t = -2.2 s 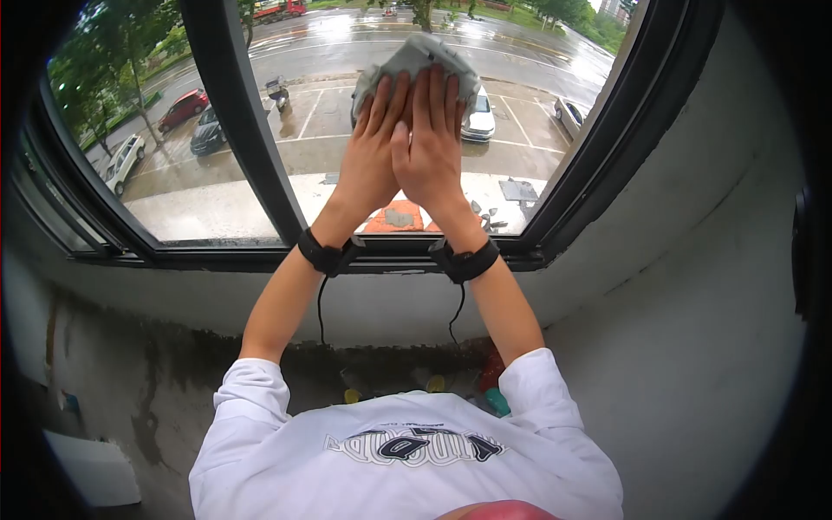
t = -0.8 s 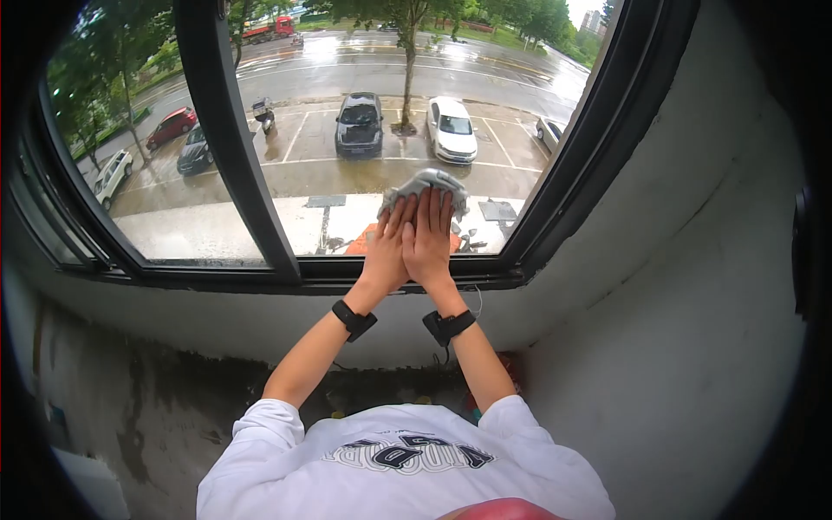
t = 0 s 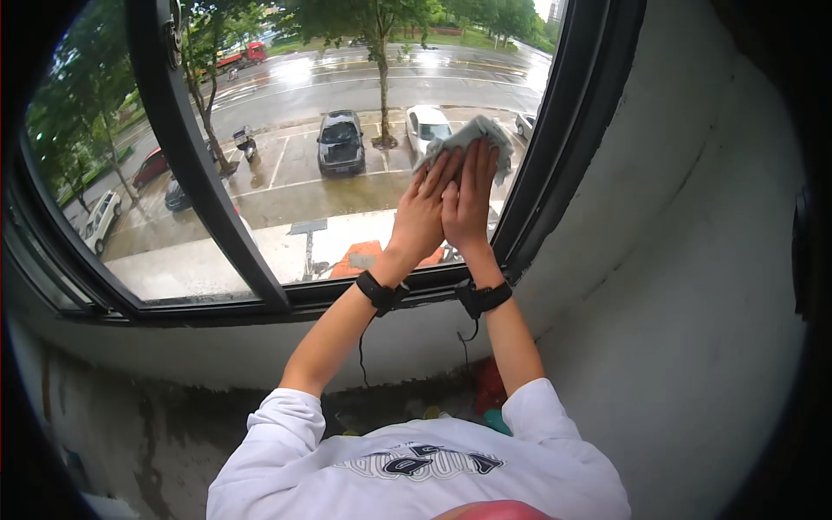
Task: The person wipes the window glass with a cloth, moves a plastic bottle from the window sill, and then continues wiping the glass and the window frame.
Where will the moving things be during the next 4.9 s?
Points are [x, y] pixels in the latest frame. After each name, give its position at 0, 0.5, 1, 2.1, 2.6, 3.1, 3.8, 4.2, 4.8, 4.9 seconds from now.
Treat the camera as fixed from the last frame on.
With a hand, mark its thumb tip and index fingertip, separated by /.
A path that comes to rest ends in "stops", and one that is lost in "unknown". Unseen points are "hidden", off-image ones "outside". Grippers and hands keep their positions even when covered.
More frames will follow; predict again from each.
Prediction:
grey cleaning cloth: [465, 148] [438, 161] [382, 193] outside outside outside [253, 29] [342, 170] [425, 253] [436, 257]
left hand: [449, 207]/[462, 167] [422, 216]/[430, 177] [393, 252]/[379, 210] outside [302, 31]/outside [298, 92]/[317, 53] [257, 113]/[257, 68] [337, 245]/[338, 211] [411, 295]/[416, 268] [423, 294]/[429, 269]
right hand: [452, 182]/[474, 144] [420, 196]/[438, 156] [371, 233]/[372, 195] outside outside [298, 50]/outside [241, 75]/[239, 26] [338, 216]/[335, 176] [416, 275]/[426, 250] [429, 277]/[441, 253]

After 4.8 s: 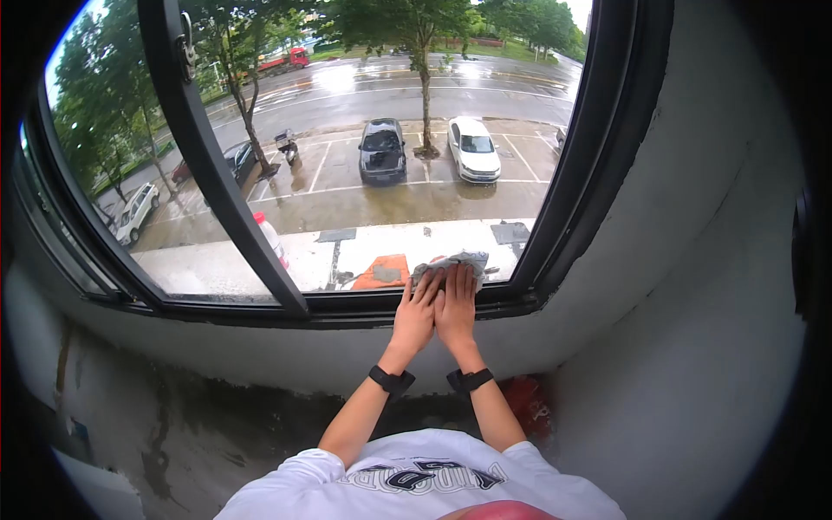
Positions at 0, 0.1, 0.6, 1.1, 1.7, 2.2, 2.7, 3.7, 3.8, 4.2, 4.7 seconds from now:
grey cleaning cloth: [450, 270] [460, 275] [495, 231] [460, 250] [421, 270] [377, 200] [322, 200] [382, 120] [395, 80] [436, 200] [403, 32]
left hand: [432, 313]/[439, 285] [445, 313]/[453, 287] [471, 275]/[484, 246] [542, 61]/[557, 14] [403, 305]/[411, 276] [370, 255]/[364, 218] [334, 259]/[312, 222] [371, 186]/[362, 139] [383, 151]/[373, 103] [417, 231]/[418, 198] [385, 74]/[380, 25]
right hand: [439, 293]/[451, 267] [451, 295]/[467, 271] [480, 254]/[501, 227] [552, 32]/outside [408, 293]/[425, 270] [360, 237]/[371, 197] [318, 244]/[314, 207] [375, 163]/[378, 117] [394, 123]/[397, 75] [420, 221]/[443, 193] [398, 55]/[424, 7]

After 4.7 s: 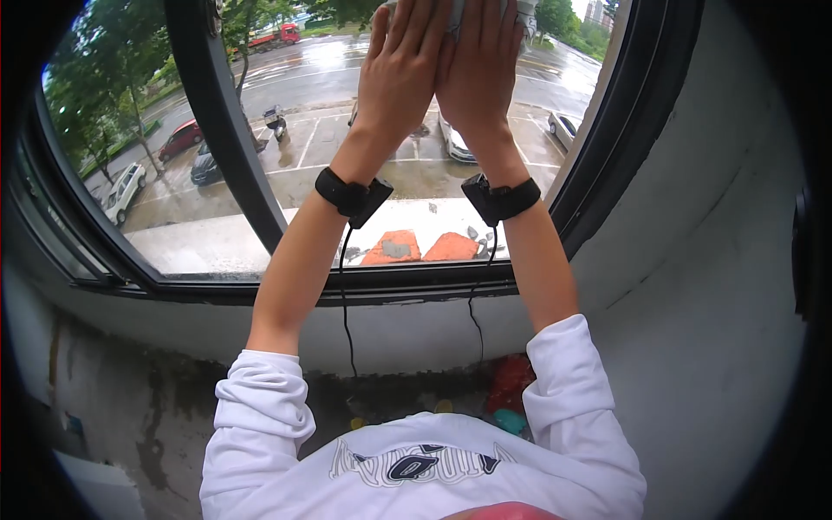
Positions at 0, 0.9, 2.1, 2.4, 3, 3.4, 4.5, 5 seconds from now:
grey cleaning cloth: [462, 10] [475, 18] [400, 100] [409, 155] [433, 9] [444, 143] hidden outside
left hand: [438, 48]/outside [443, 58]/[416, 0] [446, 161]/[443, 99] [428, 202]/[421, 152] [466, 10]/outside [441, 185]/[442, 144] [260, 167]/[216, 145] unknown
right hand: [452, 31]/outside [458, 58]/[494, 5] [397, 137]/[413, 87] [397, 190]/[417, 147] [466, 17]/outside [439, 179]/[461, 138] unknown

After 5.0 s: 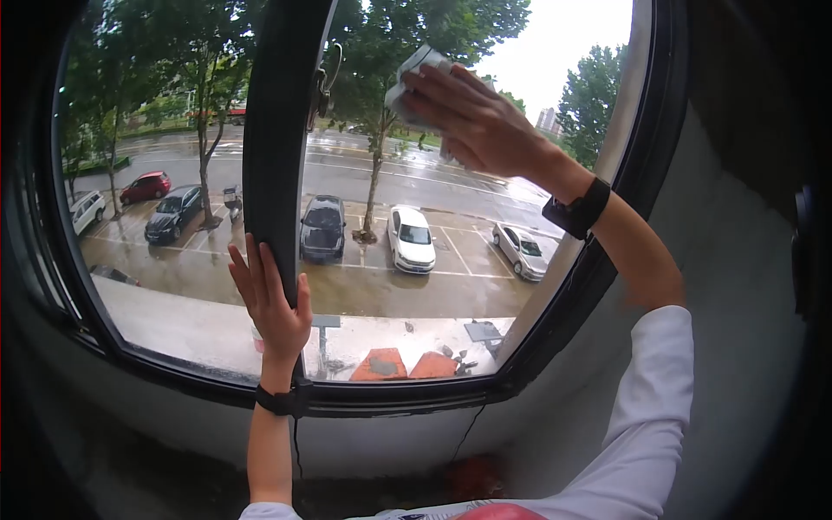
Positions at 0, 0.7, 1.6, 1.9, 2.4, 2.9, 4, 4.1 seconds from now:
grey cleaning cloth: [426, 94] [381, 208] [538, 79] [591, 77] [458, 184] [411, 301] [474, 256] [548, 191]
right hand: [440, 131]/[405, 104] [401, 224]/[358, 219] [540, 107]/[524, 75] [590, 80]/[603, 48] [462, 217]/[434, 198] [417, 319]/[390, 310] [466, 283]/[456, 254] [529, 219]/[534, 185]

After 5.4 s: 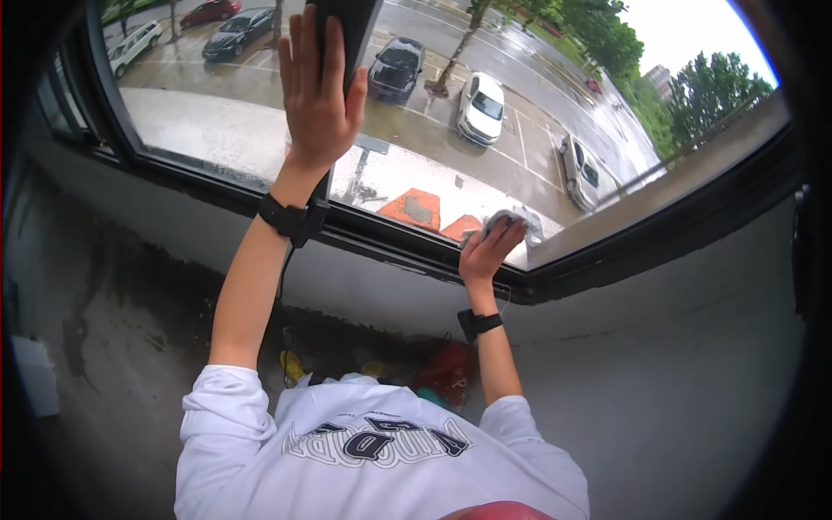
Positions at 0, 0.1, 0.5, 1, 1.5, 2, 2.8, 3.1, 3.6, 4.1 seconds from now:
grey cleaning cloth: [501, 229] [486, 232] [633, 143] [550, 171] [437, 191] [612, 152] [551, 166] [484, 196] [464, 200] [623, 209]
right hand: [476, 233]/[504, 216] [468, 235]/[490, 216] [619, 140]/[661, 125] [524, 176]/[559, 151] [427, 210]/[420, 182] [595, 150]/[631, 128] [525, 180]/[541, 148] [470, 214]/[472, 182] [454, 223]/[454, 191] [608, 215]/[637, 192]

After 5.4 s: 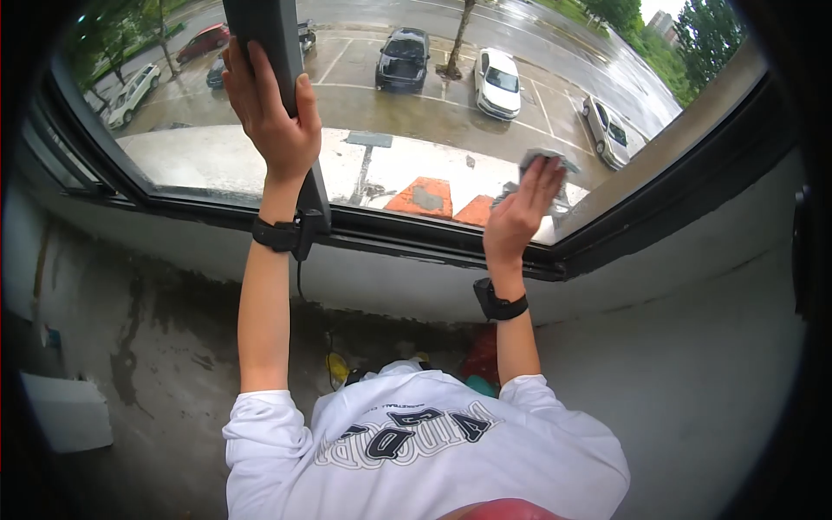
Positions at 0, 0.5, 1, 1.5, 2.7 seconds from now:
grey cleaning cloth: [539, 175] [518, 128] [537, 190] [442, 168] [656, 153]
right hand: [523, 192]/[542, 154] [502, 156]/[500, 115] [520, 207]/[530, 171] [435, 193]/[428, 159] [632, 160]/[669, 131]

